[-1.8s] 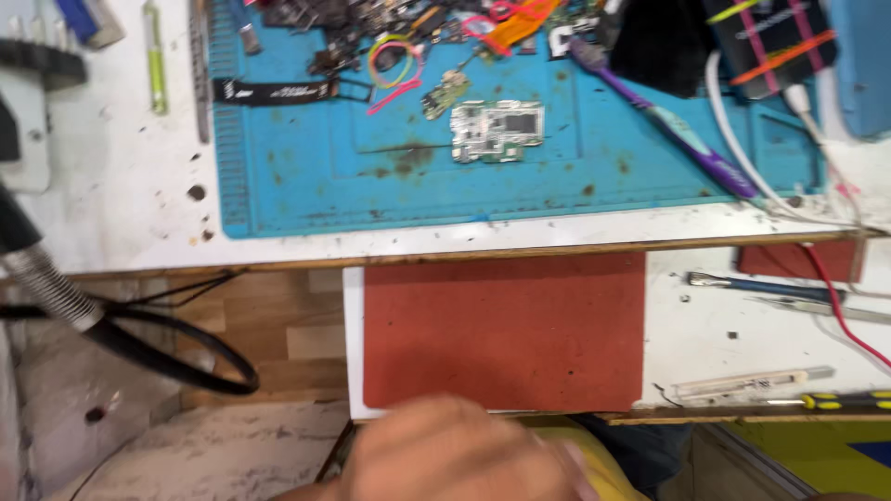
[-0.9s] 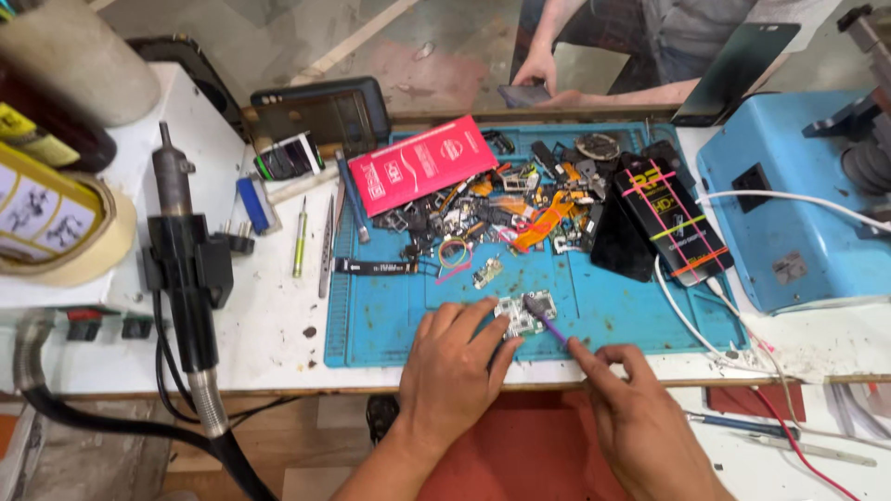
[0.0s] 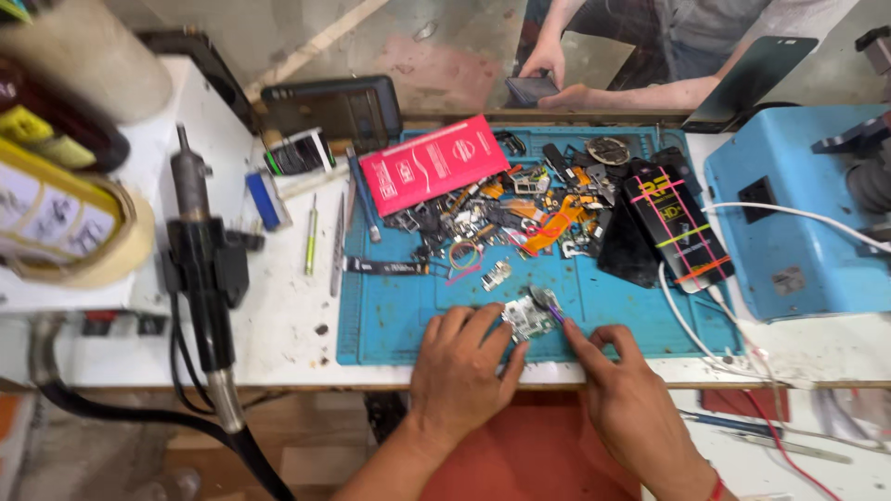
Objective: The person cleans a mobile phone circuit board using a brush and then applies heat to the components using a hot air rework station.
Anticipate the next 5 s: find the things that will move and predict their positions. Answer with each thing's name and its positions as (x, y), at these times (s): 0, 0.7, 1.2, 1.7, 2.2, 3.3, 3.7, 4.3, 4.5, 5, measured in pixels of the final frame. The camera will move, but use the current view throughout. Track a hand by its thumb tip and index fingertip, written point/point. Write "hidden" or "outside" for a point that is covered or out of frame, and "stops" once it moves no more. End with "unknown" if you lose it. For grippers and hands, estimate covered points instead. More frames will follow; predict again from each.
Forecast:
purple and teal toothbrush: (560, 319) (568, 351) (550, 355) (579, 323) (566, 317) (572, 315) (570, 313) (555, 339) (543, 330) (560, 300)
left hand: (525, 348)/(509, 329) (524, 360)/(513, 341) (524, 364)/(520, 342) (526, 366)/(522, 342) (527, 366)/(522, 346) (523, 374)/(516, 346) (530, 358)/(509, 324) (534, 328)/(509, 285) (531, 332)/(503, 288) (526, 343)/(501, 296)
right hand: (582, 387)/(559, 326) (599, 390)/(567, 335) (579, 395)/(551, 342) (598, 397)/(568, 339) (601, 394)/(575, 335) (595, 390)/(572, 329) (600, 383)/(566, 325) (592, 367)/(557, 317) (594, 368)/(556, 309) (619, 341)/(554, 305)

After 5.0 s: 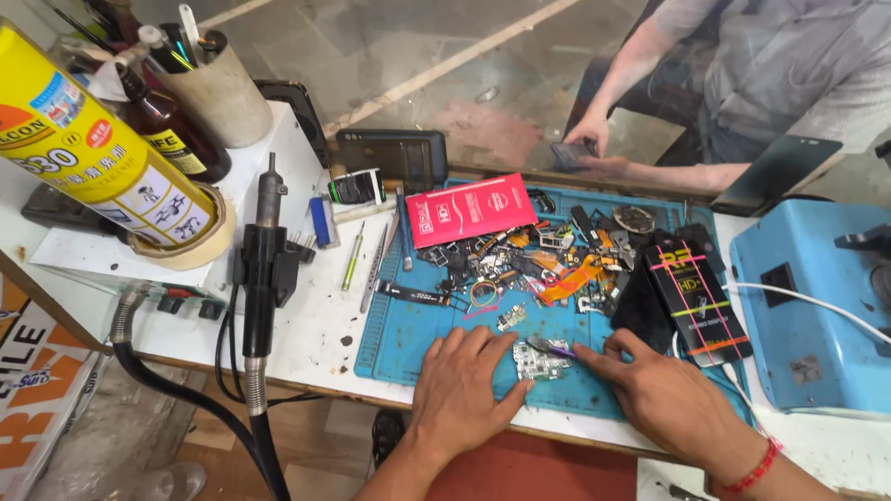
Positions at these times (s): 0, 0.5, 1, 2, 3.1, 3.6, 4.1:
purple and teal toothbrush: (564, 352) (559, 368) (553, 372) (567, 339) (550, 368) (539, 369) (541, 388)
left hand: (527, 390)/(510, 341) (532, 386)/(507, 346) (540, 383)/(509, 347) (532, 385)/(507, 347) (530, 381)/(506, 342) (562, 448)/(549, 413) (471, 416)/(449, 383)
right hand: (623, 405)/(562, 359) (606, 426)/(567, 367) (596, 431)/(561, 364) (608, 422)/(565, 350) (589, 424)/(550, 364) (561, 438)/(535, 378) (583, 448)/(552, 396)

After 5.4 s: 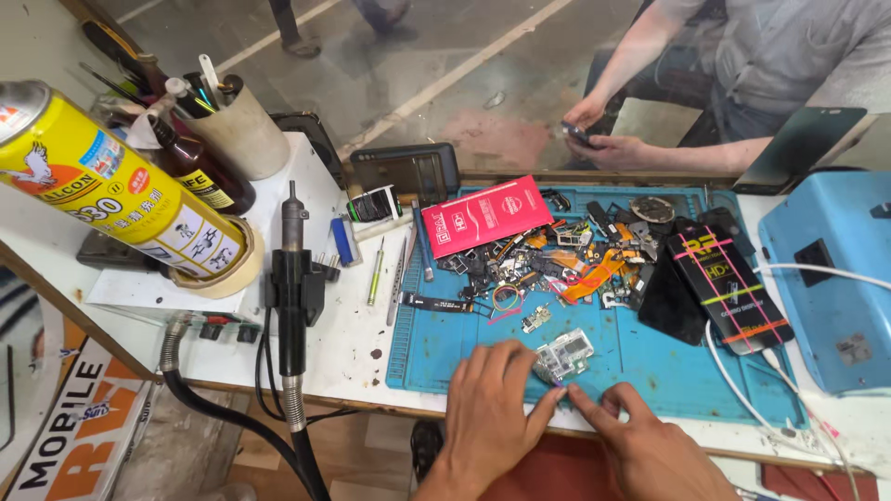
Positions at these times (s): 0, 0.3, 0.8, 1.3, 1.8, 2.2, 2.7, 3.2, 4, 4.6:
purple and teal toothbrush: (564, 385) (589, 384) (599, 354) (598, 352) (590, 369) (596, 349) (608, 353) (596, 371) (594, 347) (597, 349)
right hand: (624, 429)/(576, 365) (632, 434)/(585, 372) (641, 434)/(597, 366) (637, 415)/(600, 355) (644, 424)/(605, 358) (640, 422)/(600, 363) (651, 410)/(613, 354) (644, 406)/(605, 354) (643, 403)/(595, 348) (637, 422)/(594, 359)

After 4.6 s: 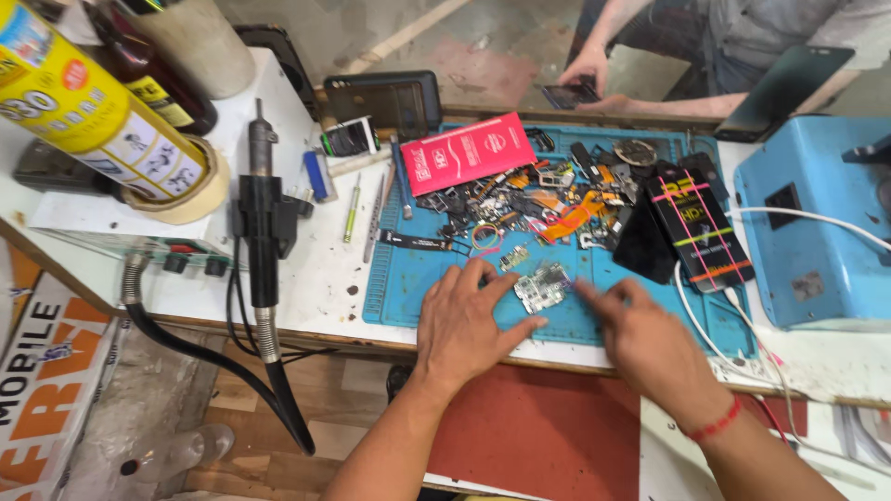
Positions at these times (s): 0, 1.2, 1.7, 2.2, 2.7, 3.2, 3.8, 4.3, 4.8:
purple and teal toothbrush: (572, 284) (557, 314) (540, 293) (551, 305) (557, 276) (568, 298) (560, 300) (566, 314) (567, 291)
phone circuit board with silver shields: (543, 287) (539, 282) (544, 280) (546, 285) (542, 283) (546, 288) (550, 279) (566, 291) (552, 278)
left hand: (538, 326)/(513, 281) (524, 321)/(528, 308) (535, 331)/(535, 310) (535, 332)/(537, 311) (531, 331)/(529, 318) (548, 313)/(528, 277) (547, 305)/(524, 269) (560, 318)/(541, 280) (539, 311)/(534, 299)
right hand: (606, 351)/(569, 293) (607, 355)/(566, 305) (592, 345)/(552, 279) (601, 349)/(554, 289) (601, 353)/(557, 285) (611, 342)/(574, 290) (611, 342)/(568, 293) (620, 359)/(580, 303) (609, 356)/(570, 280)

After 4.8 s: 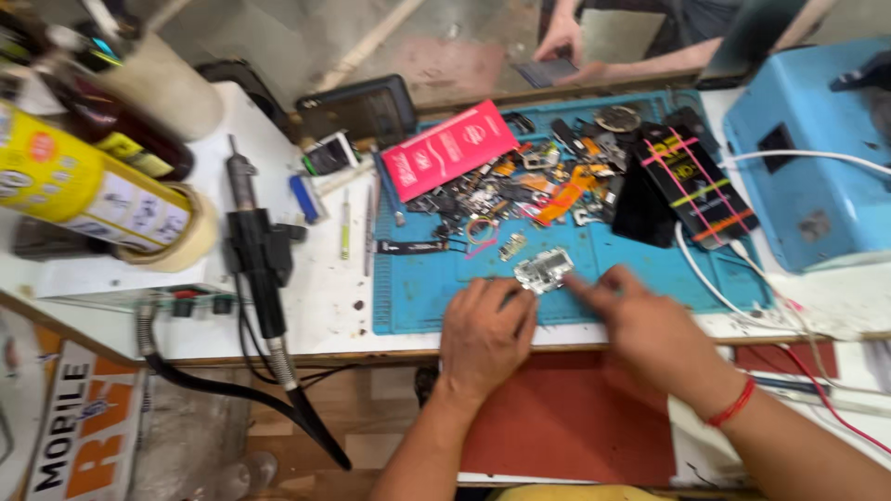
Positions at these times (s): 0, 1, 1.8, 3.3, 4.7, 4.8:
purple and teal toothbrush: (564, 280) (573, 253) (555, 283) (572, 275) (575, 280) (566, 284)
left hand: (536, 305)/(529, 294) (545, 314)/(538, 310) (546, 310)/(537, 305) (535, 312)/(510, 278) (547, 318)/(522, 276) (549, 314)/(523, 274)
right hand: (616, 340)/(565, 269) (620, 292)/(580, 246) (613, 325)/(566, 275) (613, 320)/(575, 271) (611, 313)/(573, 273) (615, 323)/(570, 282)

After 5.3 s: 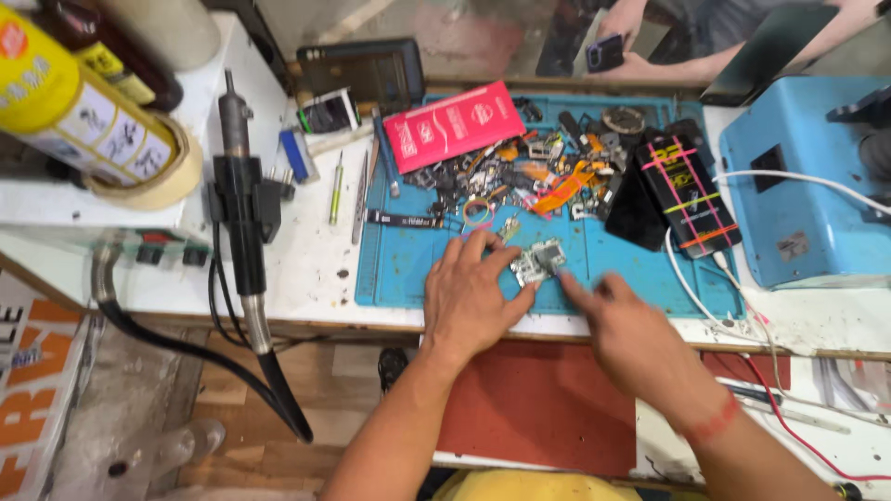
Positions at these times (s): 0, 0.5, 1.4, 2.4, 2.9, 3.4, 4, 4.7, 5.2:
purple and teal toothbrush: (560, 271) (558, 252) (541, 249) (553, 250) (557, 260) (565, 265) (531, 299) (539, 295) (544, 292)
left hand: (534, 292)/(518, 258) (529, 297)/(513, 263) (522, 286)/(518, 282) (520, 289)/(511, 239) (519, 297)/(511, 241) (523, 300)/(509, 244) (524, 302)/(505, 241) stops
right hand: (604, 322)/(564, 274) (591, 310)/(559, 264) (596, 274)/(537, 257) (595, 291)/(548, 250) (590, 335)/(553, 267) (595, 327)/(559, 272) (580, 337)/(538, 284) (588, 324)/(548, 276) (586, 318)/(553, 279)

